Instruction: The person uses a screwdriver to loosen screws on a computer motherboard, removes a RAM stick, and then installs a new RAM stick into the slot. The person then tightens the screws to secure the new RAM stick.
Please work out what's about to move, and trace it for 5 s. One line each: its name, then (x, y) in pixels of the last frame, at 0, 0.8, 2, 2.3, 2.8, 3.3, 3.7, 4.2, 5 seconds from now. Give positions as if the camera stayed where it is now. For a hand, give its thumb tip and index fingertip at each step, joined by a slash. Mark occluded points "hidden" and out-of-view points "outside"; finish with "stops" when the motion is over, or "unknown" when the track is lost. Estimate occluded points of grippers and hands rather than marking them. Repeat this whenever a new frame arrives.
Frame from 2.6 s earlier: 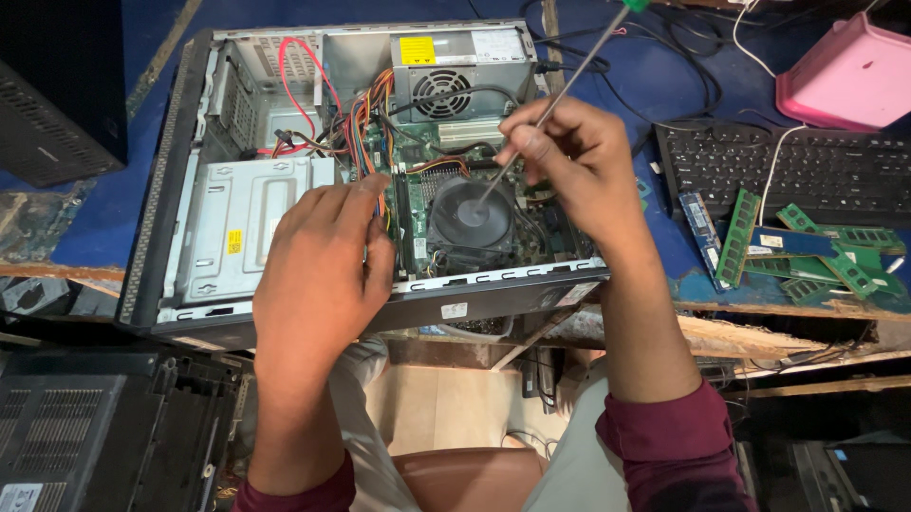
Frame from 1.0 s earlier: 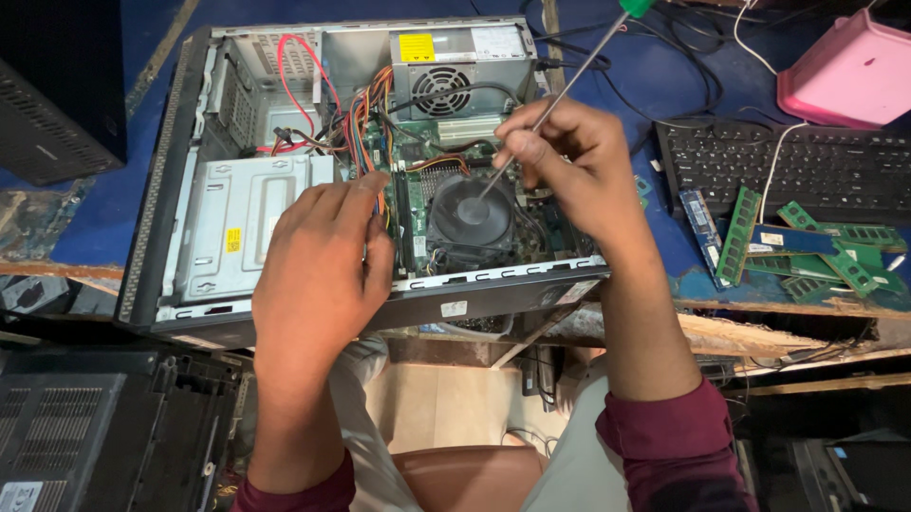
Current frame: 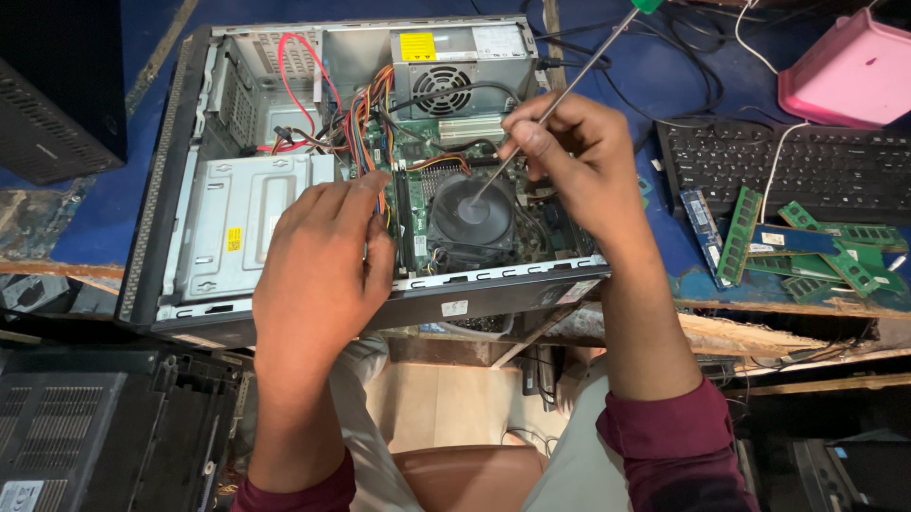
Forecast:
long screwdriver with green handle: (568, 90) (568, 83) (571, 84) (577, 82) (656, 47) (624, 111) (611, 138) (600, 145) (578, 158)
black power cable: (558, 63) (558, 63) (558, 63) (558, 63) (558, 63) (558, 63) (558, 63) (545, 49) (563, 58)
left hand: (375, 229)/(379, 177) (375, 228)/(379, 175) (377, 230)/(378, 175) (377, 230)/(379, 176) (374, 229)/(379, 176) (370, 232)/(372, 175) (364, 237)/(368, 187) (379, 240)/(356, 251) (368, 246)/(358, 251)
right hand: (520, 126)/(510, 123) (520, 129)/(508, 123) (520, 127)/(509, 125) (524, 127)/(518, 129) (608, 77)/(575, 67) (618, 126)/(624, 131) (593, 165)/(616, 158) (566, 69)/(559, 55) (554, 83)/(556, 64)

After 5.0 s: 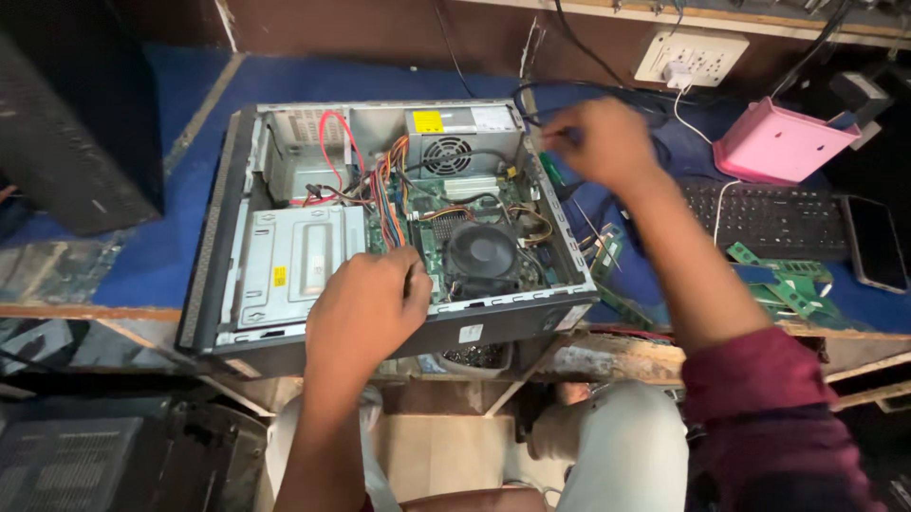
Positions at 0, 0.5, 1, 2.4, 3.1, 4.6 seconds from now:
green RAM stick with black chips: (417, 239) (417, 239) (414, 240) (412, 240) (510, 87) (746, 266)
left hand: (421, 273)/(410, 278) (459, 311)/(393, 325) (453, 341)/(414, 312) (455, 337)/(419, 303) (460, 340)/(418, 312) (436, 326)/(402, 311)
right hand: (548, 149)/(548, 134) (421, 206)/(418, 199) (407, 207)/(418, 190) (412, 202)/(421, 190) (544, 80)/(550, 99) (776, 231)/(787, 228)

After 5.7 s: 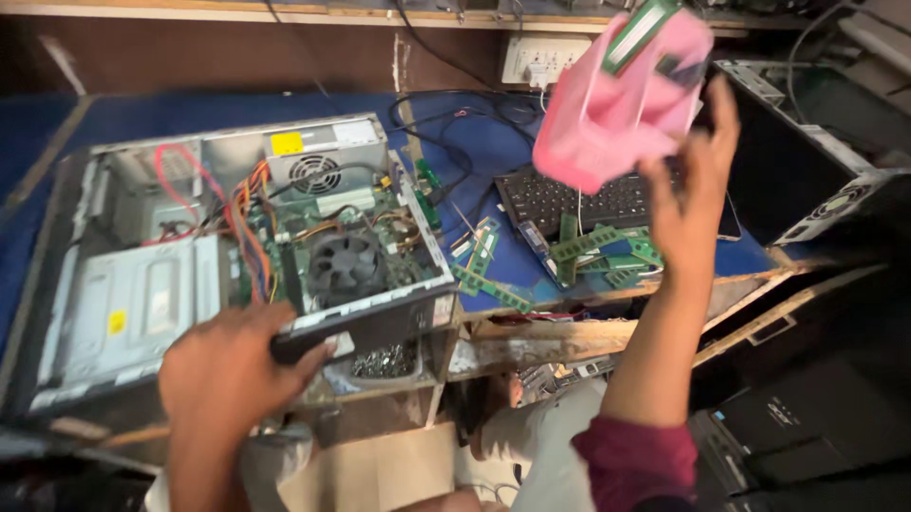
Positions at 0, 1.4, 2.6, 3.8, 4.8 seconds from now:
pink plastic organizer: (623, 97) (471, 462) (465, 435) (452, 419) (370, 383)
blue RAM stick: hidden hidden (566, 412) (640, 287) (615, 242)
left hand: (329, 347)/(289, 327) outside/(426, 386) (451, 508)/(408, 387) (450, 485)/(402, 370) (395, 399)/(320, 377)
right hand: (642, 154)/(660, 148) (492, 489)/(429, 456) (546, 395)/(545, 391) (702, 283)/(691, 281) (670, 252)/(666, 263)

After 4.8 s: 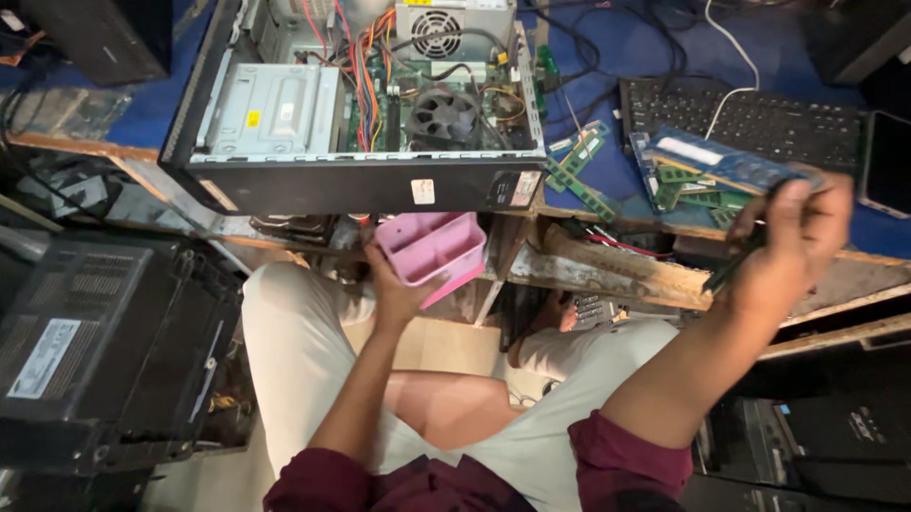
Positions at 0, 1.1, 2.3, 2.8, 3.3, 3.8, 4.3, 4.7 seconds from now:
pink plastic organizer: (431, 252) (470, 235) stops
blue RAM stick: (732, 162) (613, 158) (692, 196) stops
green RAM stick with white label: hidden hidden (560, 208) (516, 179) (631, 155) (655, 160) (606, 164) (596, 162)
light green RAM stick with white label: hidden hidden (573, 189) (499, 168) (502, 177) stops
left hand: (449, 272)/(390, 232) (478, 221)/(461, 187) (493, 234)/(477, 214) (470, 218)/(459, 223) (464, 209)/(456, 217) (469, 208)/(460, 215) stops
right hand: (795, 182)/(783, 198) (679, 173)/(675, 180) (587, 158)/(616, 119) (539, 159)/(562, 112) (662, 149)/(703, 123) (697, 160)/(727, 154) (655, 158)/(678, 154) (661, 154)/(666, 157)

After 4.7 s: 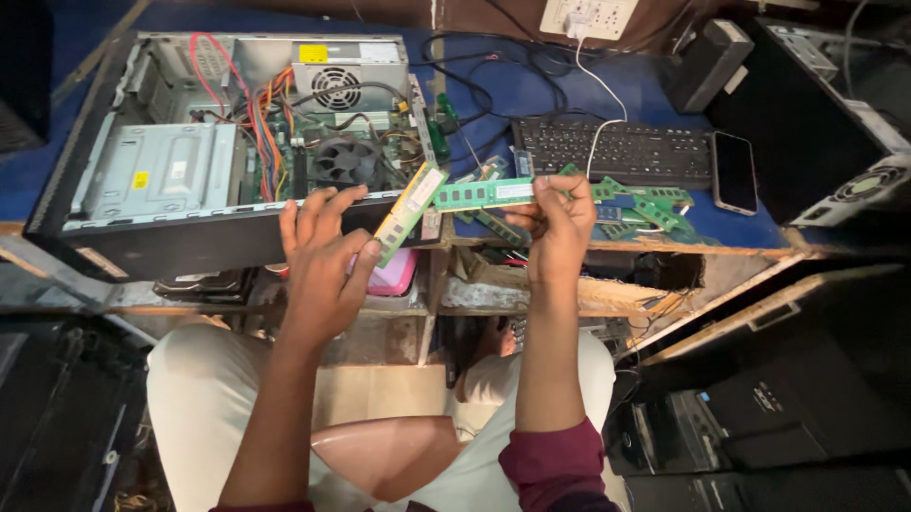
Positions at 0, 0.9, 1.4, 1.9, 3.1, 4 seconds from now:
green RAM stick with white label: (491, 193) (490, 199) (523, 246) hidden hidden hidden
light green RAM stick with white label: (407, 213) (410, 216) (411, 217) (479, 188) (562, 223) (358, 163)
left hand: (376, 247)/(373, 256) (378, 248)/(374, 256) (377, 250)/(373, 258) (393, 255)/(382, 253) (406, 258)/(387, 245) (320, 196)/(320, 197)
right hand: (544, 181)/(549, 184) (547, 182)/(549, 184) (549, 182)/(548, 178) (498, 197)/(490, 198) (591, 197)/(611, 169) (370, 179)/(414, 111)

